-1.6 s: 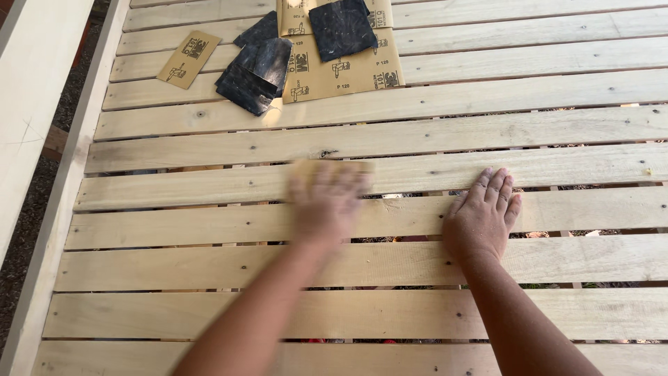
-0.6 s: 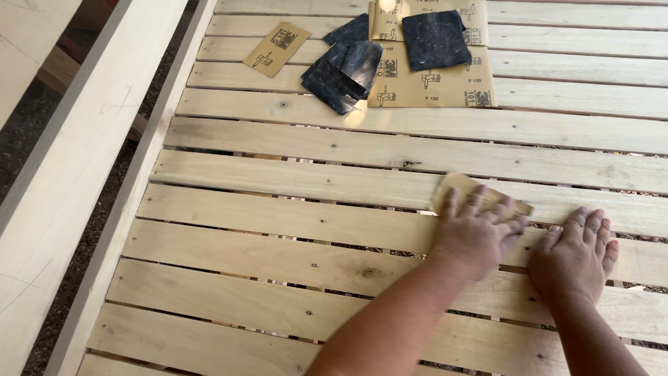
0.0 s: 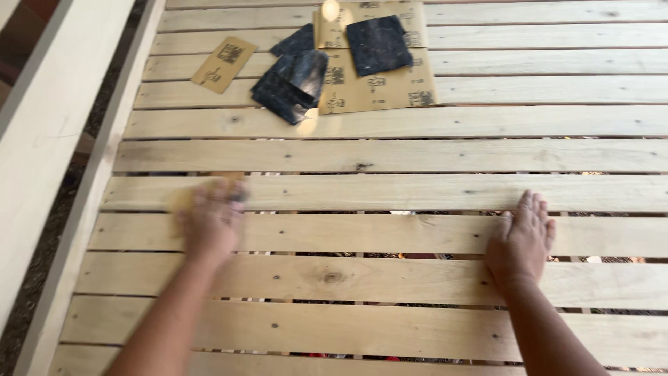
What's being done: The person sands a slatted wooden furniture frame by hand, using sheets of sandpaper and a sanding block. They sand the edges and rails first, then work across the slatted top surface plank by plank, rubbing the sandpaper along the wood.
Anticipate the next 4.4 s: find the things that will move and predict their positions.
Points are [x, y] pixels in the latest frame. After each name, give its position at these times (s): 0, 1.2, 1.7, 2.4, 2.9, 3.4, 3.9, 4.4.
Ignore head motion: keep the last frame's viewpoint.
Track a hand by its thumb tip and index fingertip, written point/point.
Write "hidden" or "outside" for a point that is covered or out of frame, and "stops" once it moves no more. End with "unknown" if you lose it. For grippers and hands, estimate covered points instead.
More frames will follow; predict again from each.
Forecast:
folded tan sandpaper piece: [209, 201] [410, 228] [256, 210] [409, 228] [355, 226] [267, 222] [394, 221] [363, 213]
left hand: [242, 207]/[237, 186] [438, 262]/[454, 241] [277, 226]/[286, 208] [427, 261]/[442, 239] [378, 266]/[391, 247] [298, 261]/[317, 243] [411, 263]/[422, 247] [382, 234]/[392, 214]
right hand: [507, 213]/[532, 190] [501, 208]/[518, 191] [501, 206]/[523, 190] [512, 203]/[527, 186] [518, 231]/[537, 206] [509, 228]/[527, 204] [498, 223]/[517, 198] [481, 225]/[507, 201]

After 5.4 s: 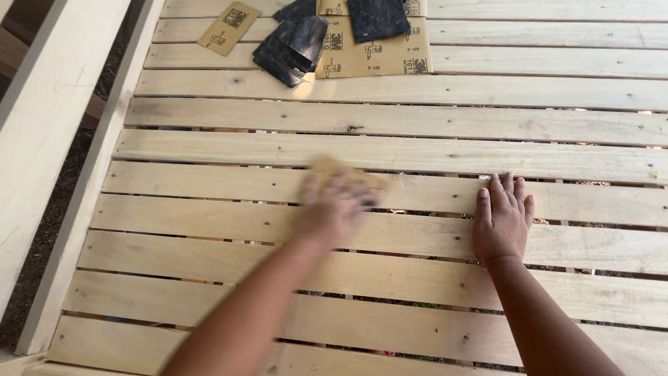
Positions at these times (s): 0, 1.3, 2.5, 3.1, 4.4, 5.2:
folded tan sandpaper piece: [344, 183] [352, 216] [150, 204] [396, 218] [389, 213] [427, 222]
left hand: [355, 207]/[366, 193] [365, 232]/[371, 208] [190, 212]/[199, 199] [393, 264]/[419, 248] [390, 259]/[411, 247] [439, 264]/[461, 248]
right hand: [485, 190]/[496, 173] [484, 185]/[491, 169] [409, 221]/[428, 192] [501, 252]/[531, 235] [483, 256]/[511, 236] [479, 257]/[508, 236]

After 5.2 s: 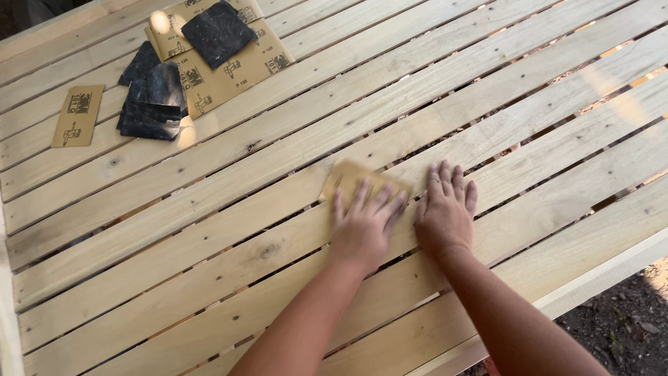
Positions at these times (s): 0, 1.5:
folded tan sandpaper piece: [365, 190] [240, 254]
left hand: [394, 219]/[404, 195] [271, 272]/[276, 249]

